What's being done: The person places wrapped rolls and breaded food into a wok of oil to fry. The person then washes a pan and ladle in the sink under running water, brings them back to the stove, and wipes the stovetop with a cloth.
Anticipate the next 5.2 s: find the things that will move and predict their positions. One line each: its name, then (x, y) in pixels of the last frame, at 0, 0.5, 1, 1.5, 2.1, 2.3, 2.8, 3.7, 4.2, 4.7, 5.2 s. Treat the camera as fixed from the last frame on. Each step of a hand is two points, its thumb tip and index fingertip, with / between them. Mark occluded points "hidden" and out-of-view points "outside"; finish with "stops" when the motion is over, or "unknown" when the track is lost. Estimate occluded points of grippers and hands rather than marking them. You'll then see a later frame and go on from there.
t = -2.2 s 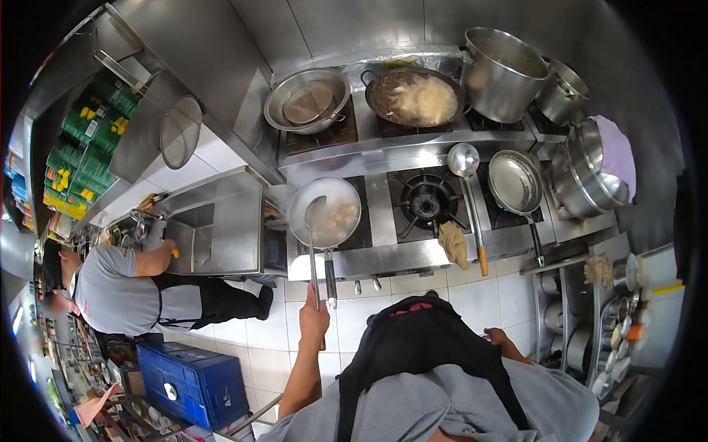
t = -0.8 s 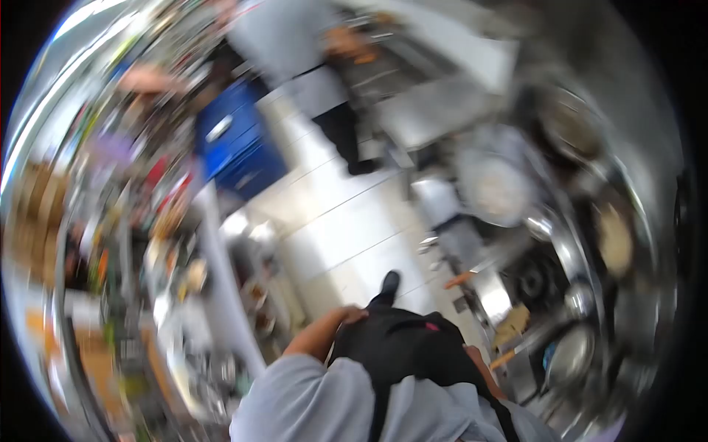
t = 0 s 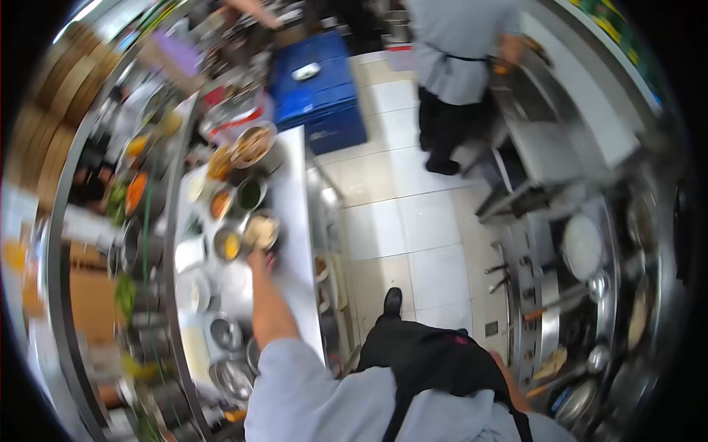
small steel bowl for breaded food: (261, 231) (438, 275) (591, 380) (626, 360) (633, 347) (633, 350) (641, 346) (642, 344) (644, 340) (641, 345) (645, 340)
breaded cutlet piece: hidden hidden (602, 382) (631, 362) (639, 300) (645, 316) (653, 319) hidden hidden hidden hidden
breaded cutlet piece: hidden hidden hidden hidden hidden hidden hidden (631, 337) (643, 319) hidden hidden
breaded cutlet piece: hidden hidden hidden hidden (629, 346) (630, 349) (639, 344) (640, 342) (642, 339) (638, 344) (643, 337)
left hand: (256, 242)/(260, 244) (411, 271)/(406, 270) (593, 368)/(600, 360) (624, 355)/(627, 349) (641, 294)/(641, 288) (644, 311)/(643, 306) (640, 330)/(644, 325) (634, 337)/(636, 328) (648, 317)/(651, 313) (648, 316)/(651, 318) (645, 332)/(649, 331)
right hand: (483, 347)/(483, 353) (494, 324)/(489, 317) (576, 380)/(572, 385) (615, 365)/(611, 368) (622, 352)/(618, 357) (622, 355)/(617, 360) (632, 348)/(628, 353) (633, 346)/(628, 352) (636, 342)/(632, 347) (633, 348)/(627, 354) (637, 342)/(632, 348)

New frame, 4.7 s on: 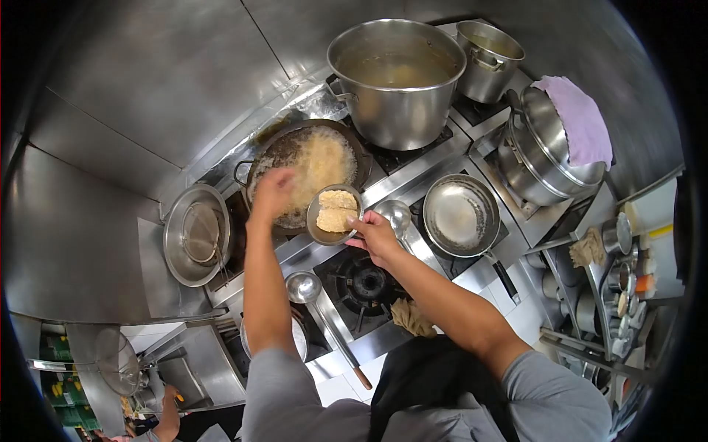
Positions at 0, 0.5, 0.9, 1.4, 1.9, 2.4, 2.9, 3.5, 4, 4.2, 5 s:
small steel bowl for breaded food: (334, 214) (321, 217) (336, 210) (336, 216) (334, 208) (350, 218) (334, 253) (375, 259) (431, 293) (429, 318) (255, 426)
breaded cutlet piece: (337, 200) (321, 200) (280, 166) hidden hidden hidden hidden hidden hidden hidden hidden
breaded cutlet piece: (335, 220) (322, 222) (338, 214) (340, 219) (263, 168) hidden hidden hidden hidden hidden hidden
breaded cutlet piece: hidden hidden hidden hidden (335, 212) (350, 218) (337, 258) (281, 149) hidden hidden hidden
left hand: (291, 183)/(291, 171) (312, 200)/(306, 191) (274, 162)/(270, 159) (326, 221)/(323, 209) (258, 167)/(254, 163) (325, 193)/(328, 187) (334, 260)/(328, 247) (277, 146)/(275, 144) (307, 158)/(307, 155) (375, 296)/(373, 288) (256, 437)/(257, 434)
right hand: (348, 215)/(361, 223) (334, 216)/(348, 224) (352, 210)/(364, 220) (348, 215)/(363, 221) (347, 209)/(360, 219) (365, 221)/(378, 228) (349, 251)/(362, 256) (394, 260)/(405, 267) (447, 295)/(456, 301) (450, 316)/(457, 320) (394, 404)/(394, 401)

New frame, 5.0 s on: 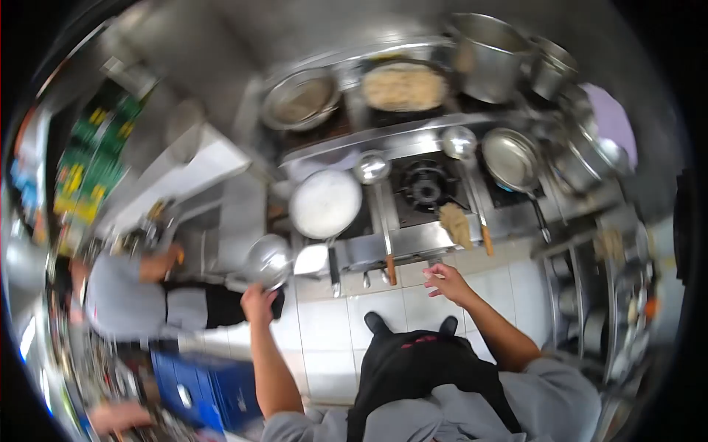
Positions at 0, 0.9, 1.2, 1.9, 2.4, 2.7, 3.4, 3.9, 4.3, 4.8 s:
small steel bowl for breaded food: (269, 262) (232, 245) stops
crumpled tan cloth: (455, 224) (451, 229) (472, 115) (447, 97) (448, 96) (447, 97) (461, 118) (458, 220) stops
left hand: (260, 281)/(262, 280) (278, 337)/(280, 335) (361, 373)/(360, 372) (379, 363)/(378, 363) (382, 359)/(381, 360) (381, 362)/(380, 364) (382, 372)/(383, 374) (390, 378)/(390, 380) (398, 364)/(399, 356) (388, 413)/(388, 408)
right hand: (429, 272)/(428, 273) (456, 220)/(455, 213) (480, 104)/(479, 104) (455, 77)/(465, 86) (457, 76)/(463, 81) (457, 77)/(463, 82) (472, 100)/(477, 105) (460, 229)/(456, 213) (467, 311)/(462, 304) (492, 335)/(495, 335)

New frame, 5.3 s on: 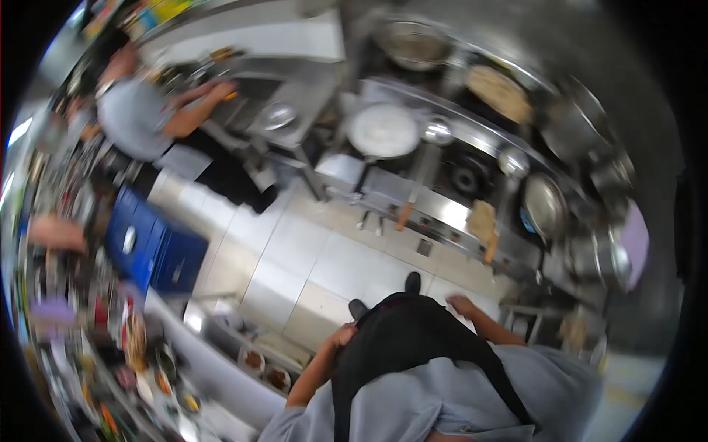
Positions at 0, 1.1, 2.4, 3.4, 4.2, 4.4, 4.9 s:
steel ladle with light orange wooden handle: (503, 203) (503, 203) (503, 203) (503, 203) (517, 209) (515, 205) (415, 181)
steel frying pan with black handle: (545, 207) (545, 207) (545, 207) (579, 261) (570, 329) (567, 315) (534, 202)
left hand: (361, 328)/(364, 322) outside/(292, 441) (427, 266)/(425, 264) (526, 266)/(518, 269) (539, 261)/(535, 266) (531, 240)/(526, 247) (386, 257)/(371, 258)
right hand: (446, 297)/(446, 298) (368, 265)/(372, 268) (546, 285)/(534, 286) (544, 308)/(548, 314) (520, 371)/(523, 372) (521, 355)/(524, 358) (505, 278)/(510, 280)

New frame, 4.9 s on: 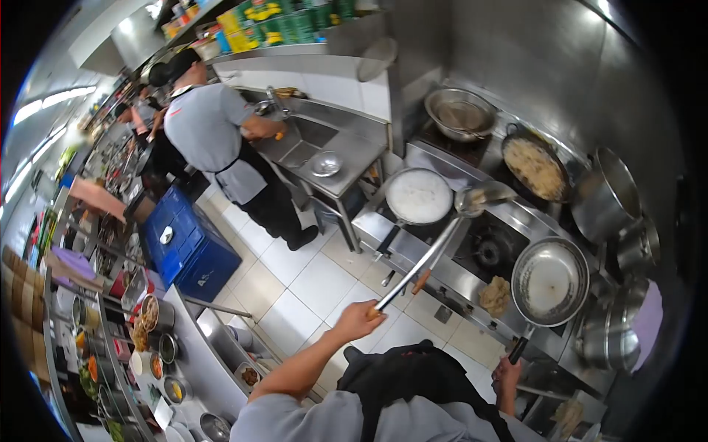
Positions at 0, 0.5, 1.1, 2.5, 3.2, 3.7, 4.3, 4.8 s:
steel ladle with light orange wooden handle: (434, 250) (310, 271) (309, 216) (256, 136) (265, 138) (270, 136) (266, 134) (251, 134)
steel frying pan with black handle: (550, 282) (409, 215) (380, 179) (324, 132) (292, 143) stops
left hand: (388, 314)/(375, 312) (296, 335)/(288, 342) (281, 273)/(274, 279) (239, 173)/(236, 178) (255, 151)/(254, 154) (263, 145)/(262, 145) (253, 149)/(252, 150) (235, 160)/(236, 156)
right hand: (503, 354)/(508, 356) (392, 313)/(402, 310) (345, 258)/(352, 257) (292, 168)/(295, 169) (275, 155)/(277, 154) (277, 157)/(278, 157) (279, 155)/(282, 155) (281, 154)/(285, 153)

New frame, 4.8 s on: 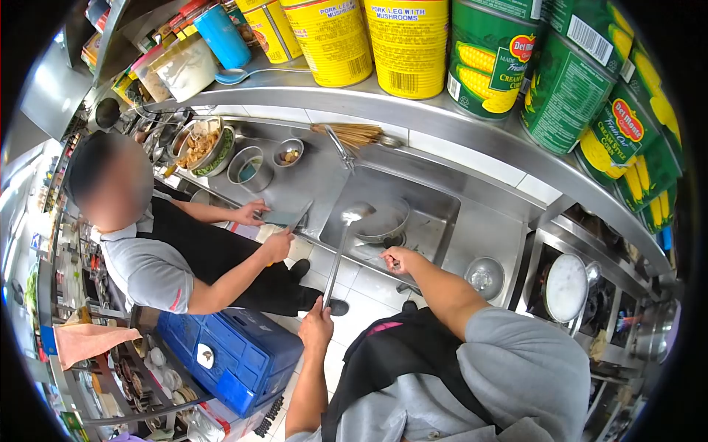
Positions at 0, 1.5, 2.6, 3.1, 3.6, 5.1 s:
steel ladle with light orange wooden handle: (340, 252) (351, 248) (343, 238) (344, 237) (343, 243) (348, 247)
steel frying pan with black handle: (378, 217) (383, 212) (391, 223) (384, 227) (389, 224) (397, 223)
left hand: (328, 307)/(320, 294) (348, 270)/(348, 269) (338, 260)/(336, 260) (333, 262)/(332, 267) (329, 262)/(329, 263) (333, 261)/(335, 266)
right hand: (378, 252)/(389, 253) (392, 273)/(401, 274) (389, 278)/(397, 282) (391, 281)/(396, 281) (391, 281)/(396, 281) (399, 283)/(403, 282)

